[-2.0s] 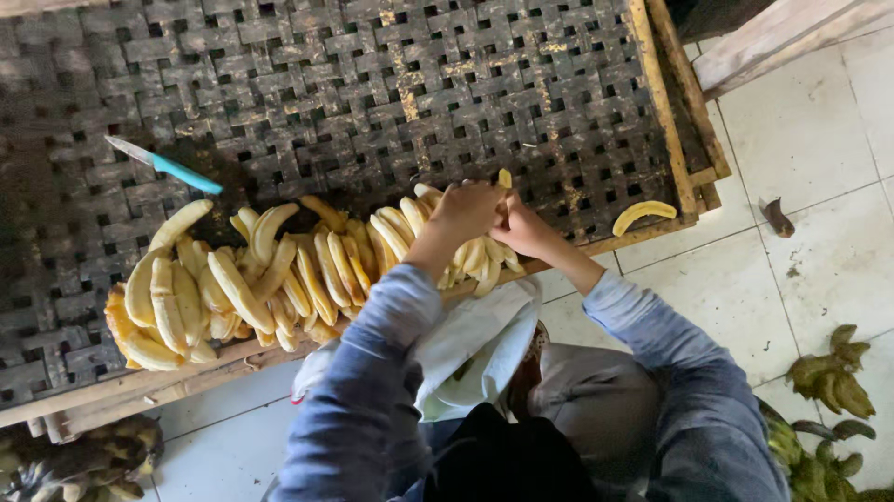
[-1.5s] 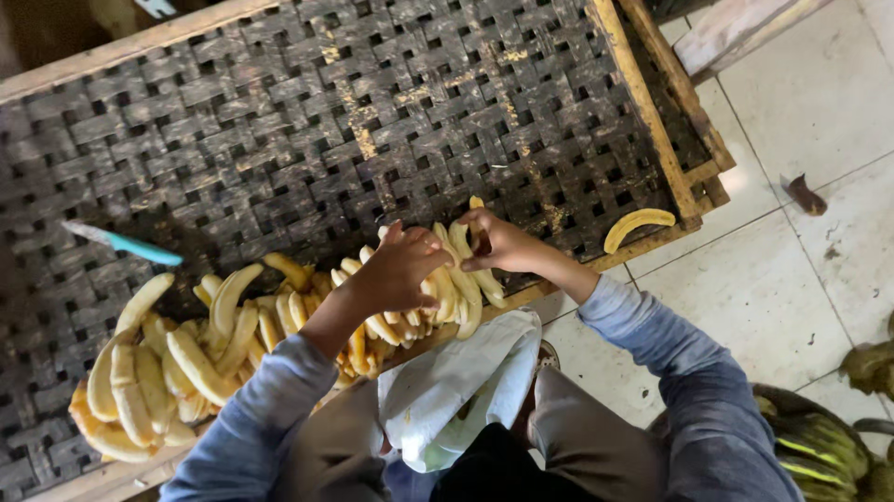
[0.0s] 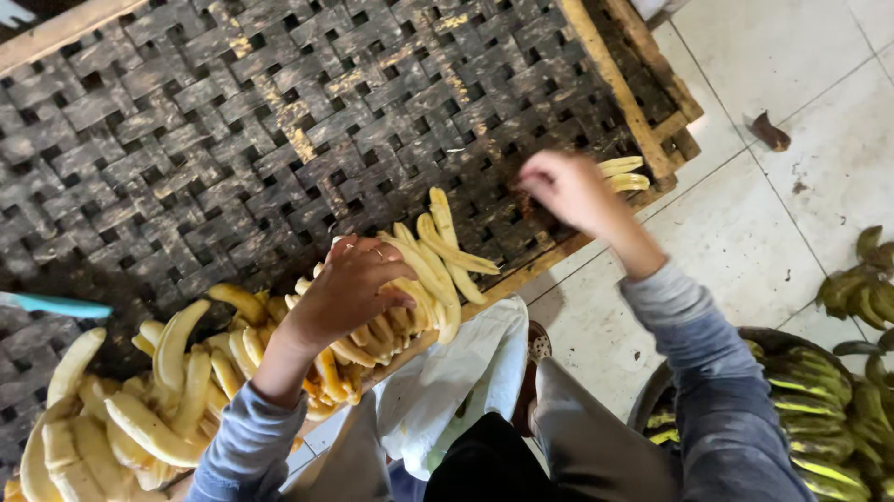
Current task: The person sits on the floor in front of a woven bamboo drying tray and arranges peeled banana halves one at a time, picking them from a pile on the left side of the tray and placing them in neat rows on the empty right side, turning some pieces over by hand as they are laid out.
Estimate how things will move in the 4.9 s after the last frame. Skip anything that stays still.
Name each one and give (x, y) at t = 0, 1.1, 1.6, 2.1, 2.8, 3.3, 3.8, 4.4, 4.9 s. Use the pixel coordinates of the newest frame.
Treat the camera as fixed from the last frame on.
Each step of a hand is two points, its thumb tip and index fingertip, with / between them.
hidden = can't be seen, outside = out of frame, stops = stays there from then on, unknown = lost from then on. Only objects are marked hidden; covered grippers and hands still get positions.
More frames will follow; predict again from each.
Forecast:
curved peeled banana half: (450, 251) (526, 151) (576, 154) (612, 145) stops
long peeled banana half: hidden hidden hidden hidden (539, 166) (593, 142) (632, 118) stops
broken peeled banana piece: (462, 280) (462, 280) (462, 280) (462, 280) (462, 280) (462, 256) (469, 247) (469, 229) (498, 204)
left hand: (411, 301)/(409, 279) (379, 355)/(383, 324) (382, 362)/(387, 330) (390, 351)/(395, 315) (458, 310)/(473, 291) (423, 239)/(447, 219) (429, 239)/(425, 227) (451, 216)/(451, 211) (448, 195)/(460, 190)
right hand: (523, 181)/(524, 173) (524, 163)/(534, 127) (579, 147)/(569, 149) (505, 208)/(510, 191) (514, 163)/(500, 148) (547, 150)/(538, 147) (510, 190)/(502, 177) (478, 235)/(481, 206) (481, 220)/(486, 206)

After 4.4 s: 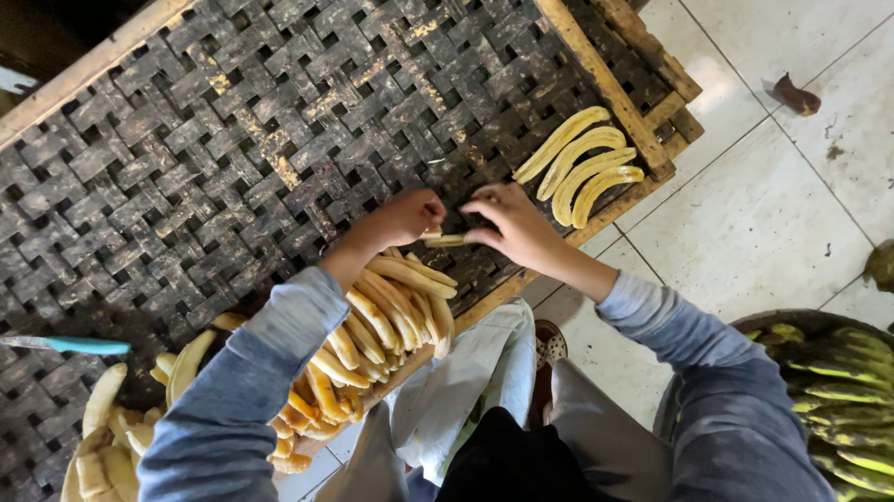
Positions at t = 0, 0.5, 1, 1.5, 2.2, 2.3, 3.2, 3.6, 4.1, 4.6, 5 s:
broken peeled banana piece: (450, 240) (465, 220) (557, 124) (555, 124) (565, 112) stops
short straight peeled banana piece: (430, 233) (426, 221) (483, 170) (530, 150) (518, 158) stops
peeled banana half: hidden hidden hidden hidden hidden hidden (481, 99) (528, 122) (541, 101) stops
peeled banana half: hidden hidden hidden hidden hidden hidden (454, 119) (447, 136) (464, 96) (522, 94) (520, 108)
left hand: (443, 220)/(443, 215) (437, 201)/(449, 194) (491, 143)/(495, 131) (531, 142)/(527, 135) (412, 299)/(433, 286) (416, 298)/(424, 277) (454, 110)/(452, 110) (433, 118)/(432, 114) (476, 104)/(469, 96) (437, 340)/(445, 316) (444, 323)/(443, 305)
right hand: (467, 240)/(467, 211) (465, 227)/(470, 212) (547, 115)/(547, 107) (552, 118)/(547, 108) (450, 255)/(445, 246) (454, 268)/(446, 257) (486, 121)/(486, 117) (526, 113)/(523, 106) (500, 134)/(471, 150) (511, 86)/(508, 93) (502, 99)/(501, 97)

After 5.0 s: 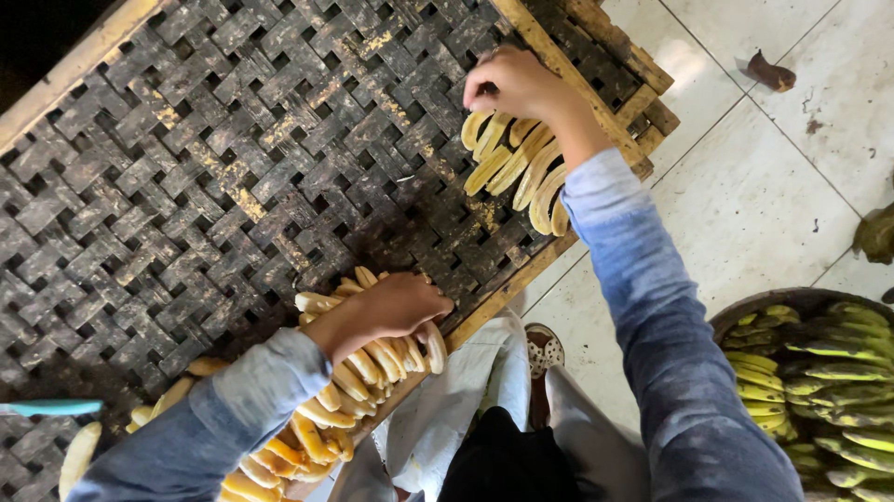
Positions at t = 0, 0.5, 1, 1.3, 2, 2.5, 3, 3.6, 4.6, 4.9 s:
peeled banana half: (476, 119) (484, 97) stops
peeled banana half: (433, 344) (419, 151) (391, 125) (427, 128) (467, 85) stops
peeled banana half: hidden (416, 158) (388, 126) (421, 140) (404, 148) (434, 105) (443, 97) (447, 70) stops
left hand: (432, 335)/(429, 316) (404, 166)/(402, 161) (409, 133)/(411, 131) (408, 113)/(407, 117) (391, 104)/(403, 106) (456, 92)/(455, 72) (427, 191)/(386, 140) (317, 304)/(257, 269) (408, 306)/(401, 287) (368, 328)/(361, 317)
right hand: (468, 100)/(468, 97) (440, 165)/(436, 150) (410, 168)/(414, 109) (428, 124)/(418, 109) (461, 81)/(451, 63) (449, 91)/(428, 105) (444, 76)/(442, 77) (408, 104)/(400, 100) (419, 289)/(424, 265) (388, 337)/(391, 314)

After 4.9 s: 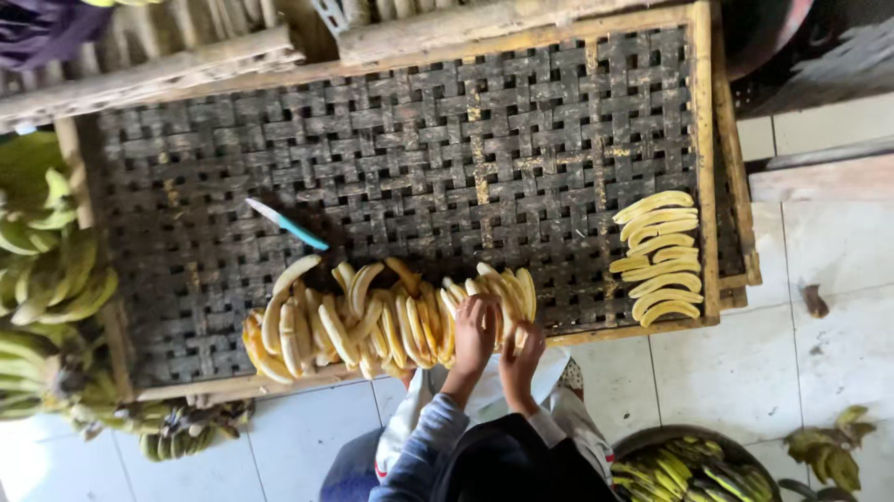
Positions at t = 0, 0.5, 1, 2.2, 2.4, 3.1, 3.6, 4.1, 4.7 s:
bunch of peeled banana halves: (478, 300) (478, 300) (478, 300) (478, 300) (478, 300) (478, 300) (478, 300) (466, 292) (463, 289)
left hand: (495, 306)/(497, 298) (499, 343)/(493, 332) (528, 338)/(522, 325) (567, 288)/(569, 280) (553, 302)/(559, 293) (476, 235)/(464, 226) (437, 246)/(412, 253) (431, 248)/(427, 264) (434, 237)/(429, 240)
right hand: (507, 320)/(518, 309) (603, 387)/(597, 362) (630, 388)/(626, 360) (643, 268)/(649, 250) (670, 275)/(678, 262) (503, 234)/(500, 233) (495, 255)/(494, 250) (478, 255)/(471, 257) (455, 260)/(446, 256)

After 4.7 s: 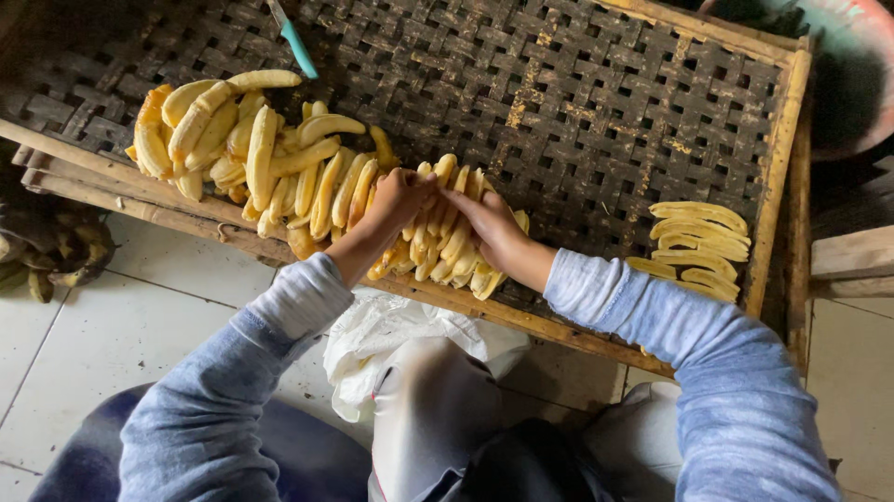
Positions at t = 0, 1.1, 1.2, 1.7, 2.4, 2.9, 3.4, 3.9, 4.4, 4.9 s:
bunch of peeled banana halves: (447, 216) (655, 138) (670, 151) (661, 161) (652, 156) (647, 152) (668, 154) (654, 148) stops
peeled banana half: hidden hidden (716, 164) (797, 166) (765, 191) stops
peeled banana half: hidden hidden hidden hidden (679, 167) (738, 156) (709, 195) (778, 172) stops
peeled banana half: hidden hidden hidden hidden hidden hidden hidden (651, 156) (705, 144) (711, 180)
left hand: (437, 176)/(430, 184) (618, 111)/(631, 101) (631, 123)/(658, 115) (586, 139)/(625, 133) (598, 146)/(624, 139) (600, 151)/(608, 141) (630, 159)/(624, 140) (626, 160)/(607, 136) (611, 153)/(617, 142) (628, 155)/(621, 141)
right hand: (451, 193)/(442, 192) (628, 127)/(643, 119) (656, 131)/(671, 120) (717, 117)/(706, 123) (671, 167)/(674, 161) (684, 161)/(684, 153) (707, 199)/(704, 189) (645, 164)/(654, 160) (705, 141)/(698, 142) (689, 144)/(685, 139)

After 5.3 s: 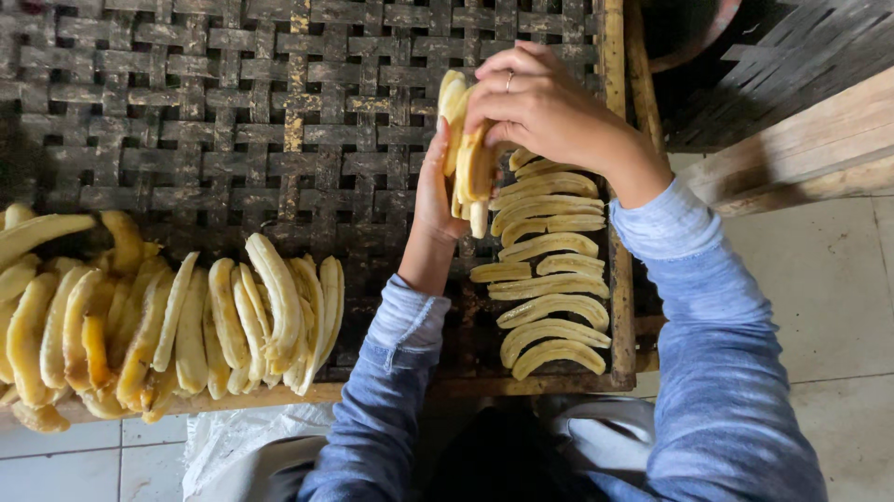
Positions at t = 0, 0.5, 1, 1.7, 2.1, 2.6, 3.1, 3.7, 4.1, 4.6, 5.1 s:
bunch of peeled banana halves: (467, 146) (473, 160) (461, 147) (443, 142) (441, 144) (443, 141) (415, 124) (426, 142) (429, 145) (399, 148) (409, 149)
peeled banana half: (479, 156) (484, 162) (551, 92) (559, 107) stops
peeled banana half: hidden hidden hidden (464, 139) (541, 85) (551, 88) stops
peeled banana half: hidden hidden hidden hidden hidden hidden (457, 157) (500, 84) (540, 73) stops
pale curved peeled banana half: hidden hidden (474, 164) (441, 183) (453, 162) (453, 161) (430, 134) (469, 132) (474, 141) (451, 123) (505, 59)
left hand: (434, 127)/(478, 126) (446, 129)/(493, 136) (423, 121)/(479, 109) (400, 122)/(460, 106) (400, 126)/(451, 104) (399, 123)/(454, 99) (401, 132)/(409, 99) (409, 127)/(429, 109) (428, 131)/(430, 119) (396, 128)/(390, 120) (407, 131)/(403, 125)
right hand: (479, 147)/(467, 128) (485, 165)/(479, 149) (545, 81)/(543, 78) (487, 141)/(478, 125) (546, 85)/(542, 79) (545, 72)/(540, 59) (463, 150)/(460, 130) (513, 78)/(502, 70) (573, 48)/(566, 44) (479, 130)/(473, 121) (517, 31)/(522, 19)

